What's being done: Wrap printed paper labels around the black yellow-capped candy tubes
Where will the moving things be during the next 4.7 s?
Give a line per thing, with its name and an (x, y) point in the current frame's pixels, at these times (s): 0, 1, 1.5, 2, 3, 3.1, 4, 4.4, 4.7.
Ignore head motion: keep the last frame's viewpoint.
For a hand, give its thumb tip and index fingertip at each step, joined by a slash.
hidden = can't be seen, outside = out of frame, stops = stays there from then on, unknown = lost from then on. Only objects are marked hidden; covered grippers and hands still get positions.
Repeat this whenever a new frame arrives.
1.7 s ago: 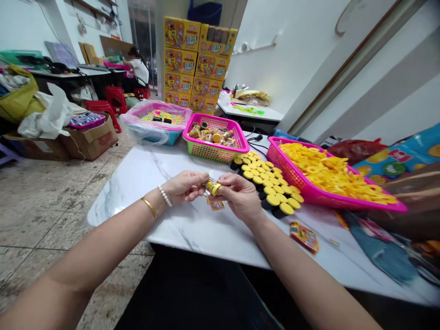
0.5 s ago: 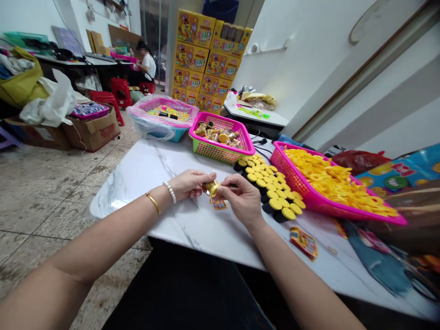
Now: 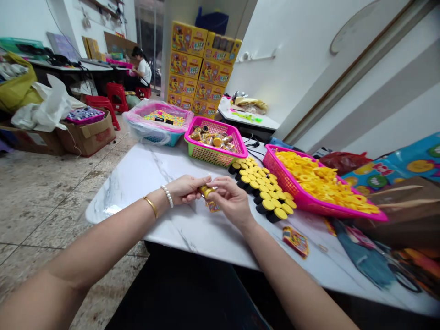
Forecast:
printed paper label: hidden (203, 186) (208, 186) (204, 185) (214, 183) (213, 183) (211, 186) (208, 180) (206, 178)
left hand: (214, 175)/(206, 192) (203, 175)/(199, 181) (206, 184)/(202, 178) (201, 179)/(200, 181) (214, 174)/(211, 182) (214, 177)/(212, 182) (216, 185)/(206, 189) (205, 179)/(207, 180) (204, 176)/(208, 175)
right hand: (207, 195)/(207, 188) (205, 190)/(205, 194) (215, 180)/(217, 172) (215, 180)/(214, 177) (220, 175)/(219, 190) (219, 177)/(219, 191) (218, 179)/(218, 190) (226, 184)/(218, 179) (231, 173)/(226, 167)

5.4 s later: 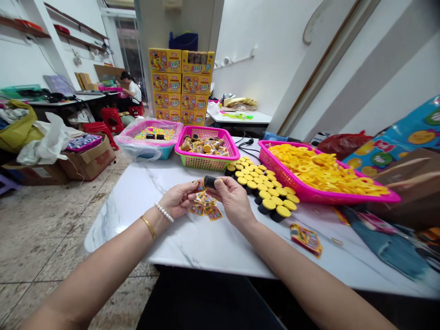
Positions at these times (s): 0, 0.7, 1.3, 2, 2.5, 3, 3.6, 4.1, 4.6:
black yellow-capped candy tube: (210, 182) (212, 191) (215, 190) (204, 192) (202, 187) (199, 200) (203, 200) (199, 199) (202, 201)
printed paper label: (200, 185) (199, 191) (202, 184) (198, 194) (196, 186) (197, 199) (200, 200) (196, 198) (199, 201)
left hand: (200, 184)/(201, 184) (197, 184)/(196, 189) (201, 182)/(199, 183) (204, 189)/(202, 192) (207, 189)/(202, 192) (202, 184)/(200, 196) (204, 185)/(203, 203) stops
right hand: (216, 179)/(216, 181) (209, 190)/(217, 190) (208, 194)/(215, 187) (208, 196)/(207, 187) (204, 194)/(207, 190) (203, 204)/(200, 192) (205, 202)/(206, 197) stops

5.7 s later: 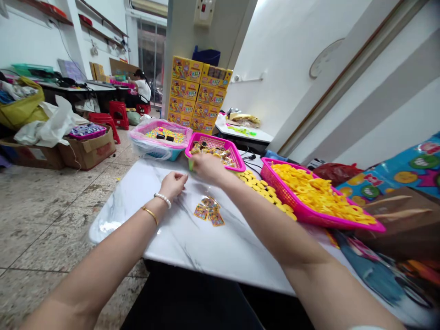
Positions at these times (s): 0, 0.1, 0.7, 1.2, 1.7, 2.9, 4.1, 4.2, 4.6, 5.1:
black yellow-capped candy tube: hidden hidden (264, 218) (263, 216) hidden hidden (233, 201) (225, 198) (219, 197) (224, 198)
printed paper label: hidden hidden (205, 202) (209, 201) (211, 197) (212, 194) (208, 197) (208, 195) (208, 195) (213, 194)
left hand: (186, 175)/(184, 179) (192, 180)/(190, 183) (201, 206)/(199, 208) (209, 199)/(206, 199) (211, 199)/(206, 187) (208, 183)/(206, 190) (206, 195)/(209, 195) (205, 194)/(209, 193) (209, 192)/(209, 193) (212, 186)/(208, 190)

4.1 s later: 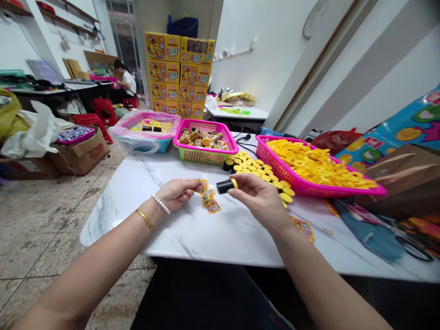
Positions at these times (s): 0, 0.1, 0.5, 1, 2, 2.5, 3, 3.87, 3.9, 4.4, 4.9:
black yellow-capped candy tube: (226, 186) (217, 185) (212, 185) (216, 185) (204, 184) (202, 187) (202, 189) hidden hidden hidden hidden
black yellow-capped candy tube: hidden hidden hidden hidden hidden hidden hidden hidden hidden (271, 205) (240, 205)
left hand: (199, 184)/(202, 184) (198, 183)/(202, 182) (201, 180)/(201, 182) (202, 174)/(200, 179) (203, 179)/(201, 184) (208, 181)/(200, 187) (204, 178)/(202, 189) (202, 175)/(203, 185) (204, 178)/(204, 187) (210, 203)/(202, 199) unknown
right hand: (233, 190)/(235, 180) (221, 188)/(223, 180) (213, 185)/(220, 183) (213, 191)/(222, 184) (209, 188)/(206, 181) (205, 184)/(205, 186) (204, 190)/(203, 182) (223, 140)/(222, 138) (230, 145)/(230, 143) (267, 200)/(279, 205) (233, 196)/(237, 192)

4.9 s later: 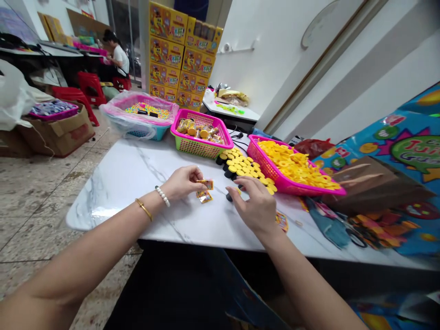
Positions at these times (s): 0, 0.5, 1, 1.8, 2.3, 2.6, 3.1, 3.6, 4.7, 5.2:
black yellow-capped candy tube: (232, 194) (235, 193) (239, 191) (239, 191) (226, 188) (212, 178) (208, 178) (209, 176) (205, 172) (204, 176)
printed paper label: (203, 182) (206, 181) (207, 181) (201, 181) (198, 181) (195, 177) (195, 175) (196, 175) (191, 169) (194, 173)
right hand: (226, 186)/(229, 183) (209, 174)/(203, 181) (213, 172)/(210, 187) (201, 178)/(204, 189) (228, 189)/(223, 181) (215, 178)/(210, 173) (204, 181)/(208, 174) (207, 173)/(210, 174) (207, 178)/(204, 163) (210, 181)/(208, 175)

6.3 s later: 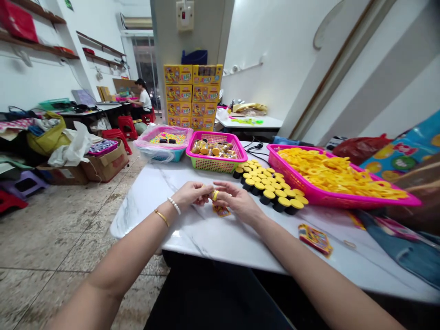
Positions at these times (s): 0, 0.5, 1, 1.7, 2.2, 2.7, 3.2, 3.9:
black yellow-capped candy tube: (214, 194) (215, 198) (214, 200) (208, 187) (204, 180) (204, 180) hidden hidden
printed paper label: (210, 193) (212, 197) (213, 201) (207, 188) (204, 182) (204, 182) hidden hidden
black yellow-capped candy tube: hidden hidden hidden hidden (261, 197) (248, 198) stops
printed paper label: (222, 211) (222, 211) (222, 211) (222, 211) (221, 206) (219, 217) (222, 219) (217, 199)
left hand: (216, 186)/(210, 196) (214, 185)/(212, 196) (217, 186)/(209, 201) (216, 188)/(213, 196) (221, 211)/(222, 210) (222, 210)/(217, 211) (220, 219)/(220, 212) (214, 192)/(210, 189)
right hand: (215, 193)/(212, 186) (214, 201)/(215, 192) (216, 201)/(216, 202) (236, 157)/(236, 148) (265, 199)/(267, 198) (244, 195)/(249, 192) (203, 160)/(202, 160) (212, 190)/(214, 196)

